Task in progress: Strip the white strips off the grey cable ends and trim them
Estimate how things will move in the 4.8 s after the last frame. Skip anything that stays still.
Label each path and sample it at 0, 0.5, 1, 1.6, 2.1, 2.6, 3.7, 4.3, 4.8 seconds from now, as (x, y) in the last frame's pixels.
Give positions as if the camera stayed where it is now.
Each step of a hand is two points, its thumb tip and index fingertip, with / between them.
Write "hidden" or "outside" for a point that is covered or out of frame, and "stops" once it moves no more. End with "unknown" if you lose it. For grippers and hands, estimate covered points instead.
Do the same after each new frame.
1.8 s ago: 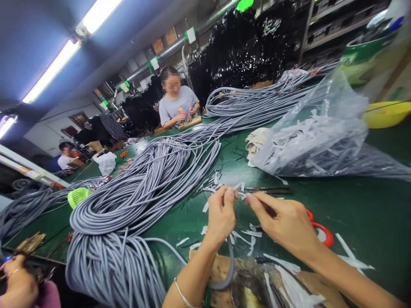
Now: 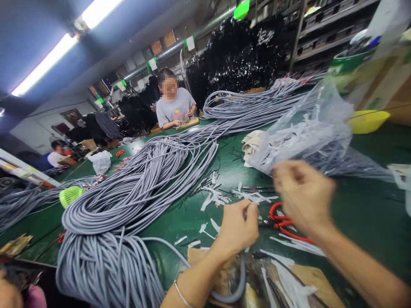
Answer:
grey cable: (243, 269) (233, 261) (232, 256) (232, 256) (233, 261) (234, 257) (239, 253) (172, 254) (233, 249)
left hand: (253, 197)/(246, 216) (245, 198)/(245, 212) (236, 194)/(241, 207) (238, 195)/(242, 208) (248, 201)/(255, 207) (242, 192)/(244, 207) (243, 191)/(238, 209) (240, 196)/(243, 214) (239, 195)/(239, 210)
right hand: (274, 168)/(271, 175) (260, 188)/(248, 193) (256, 180)/(250, 187) (252, 189)/(251, 206) (249, 189)/(263, 202) (250, 195)/(255, 206) (245, 190)/(245, 201) unknown

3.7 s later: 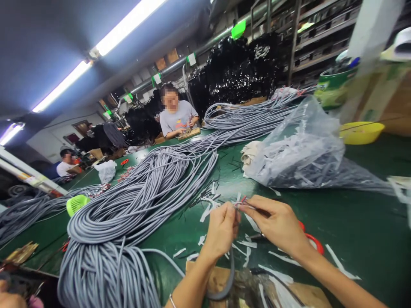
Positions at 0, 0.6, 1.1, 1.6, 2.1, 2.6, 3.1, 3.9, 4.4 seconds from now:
grey cable: (232, 264) (171, 266) (227, 260) (230, 253) (227, 252) (225, 256) (228, 257) (233, 262) (226, 255)
red-handled scissors: (307, 240) (307, 240) (307, 240) (307, 240) (263, 218) (258, 221) (268, 213) (263, 208) (258, 217)
left hand: (234, 202)/(233, 219) (237, 206)/(241, 224) (229, 206)/(233, 221) (233, 201)/(224, 195) (221, 204)/(218, 203) (222, 210)/(223, 225) (225, 207)/(227, 214) (230, 200)/(227, 203) (219, 199)/(215, 204)

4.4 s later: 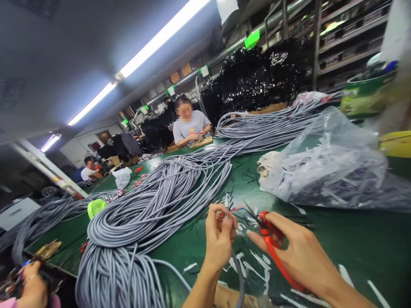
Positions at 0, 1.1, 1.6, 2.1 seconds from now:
red-handled scissors: (268, 235) (273, 223) (267, 230) (273, 236)
left hand: (231, 213)/(228, 218) (222, 201)/(223, 209) unknown
right hand: (246, 226)/(261, 234) (260, 216)/(273, 231) (267, 228)/(270, 224) (270, 229)/(274, 236)

